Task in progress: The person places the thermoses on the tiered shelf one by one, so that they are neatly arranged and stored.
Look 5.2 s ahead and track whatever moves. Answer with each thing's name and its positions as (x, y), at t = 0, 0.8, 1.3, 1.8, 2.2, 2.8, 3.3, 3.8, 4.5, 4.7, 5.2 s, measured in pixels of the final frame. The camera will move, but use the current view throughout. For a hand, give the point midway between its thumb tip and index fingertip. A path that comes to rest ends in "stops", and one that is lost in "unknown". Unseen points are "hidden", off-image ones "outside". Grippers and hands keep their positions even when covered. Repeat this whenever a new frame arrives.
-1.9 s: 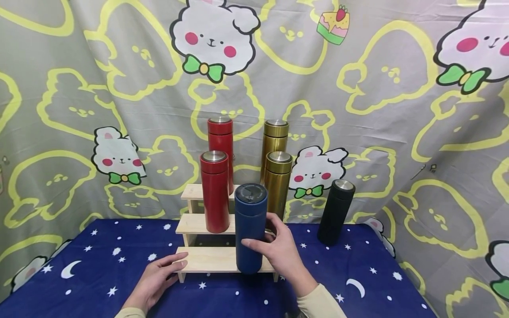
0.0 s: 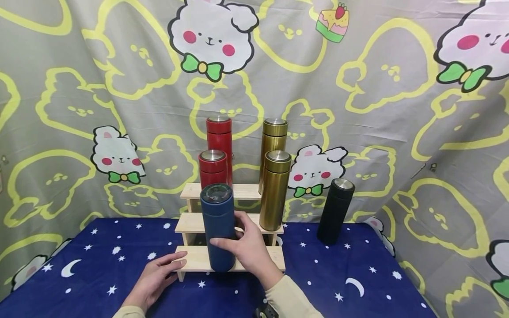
blue thermos: (219, 228) (205, 229) stops
right hand: (218, 226) (204, 227) (204, 227) (204, 227) (211, 227) (225, 231) (242, 234) (263, 233) (281, 236) (285, 236) (292, 237)

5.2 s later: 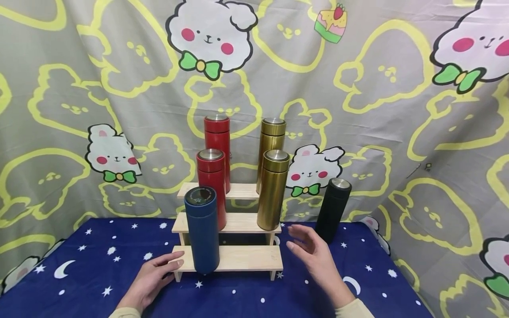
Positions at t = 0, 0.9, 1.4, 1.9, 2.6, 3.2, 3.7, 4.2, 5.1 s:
right hand: (291, 237) (315, 235) (325, 232) (339, 229) (342, 222) (339, 216) (334, 211) (335, 211) (331, 214)

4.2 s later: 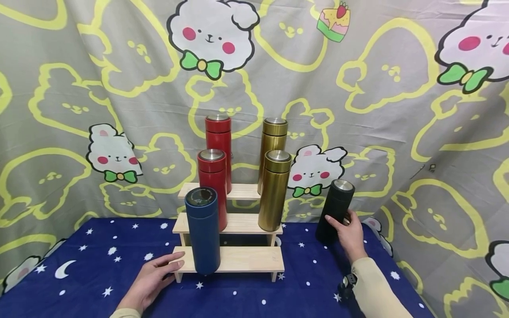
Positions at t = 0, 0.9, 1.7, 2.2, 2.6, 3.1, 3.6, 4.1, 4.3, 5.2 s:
black thermos: (334, 213) (330, 219) (326, 226) (323, 231) (320, 230) (317, 231) (314, 233) (314, 233) (314, 233) (308, 229)
right hand: (338, 212) (333, 215) (329, 223) (326, 228) (323, 227) (319, 230) (316, 231) (316, 232) (316, 232) (310, 231)

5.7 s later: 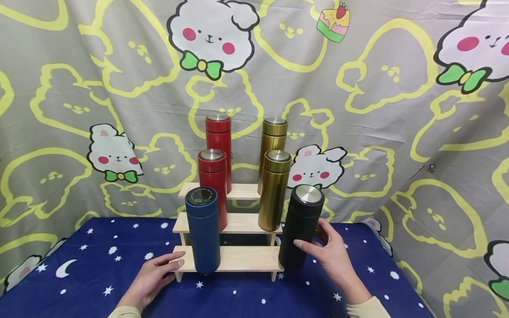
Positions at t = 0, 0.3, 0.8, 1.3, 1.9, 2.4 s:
black thermos: (300, 229) (294, 227) (284, 226) (277, 225) stops
right hand: (301, 230) (295, 229) (286, 228) (279, 227) (276, 228) (275, 230)

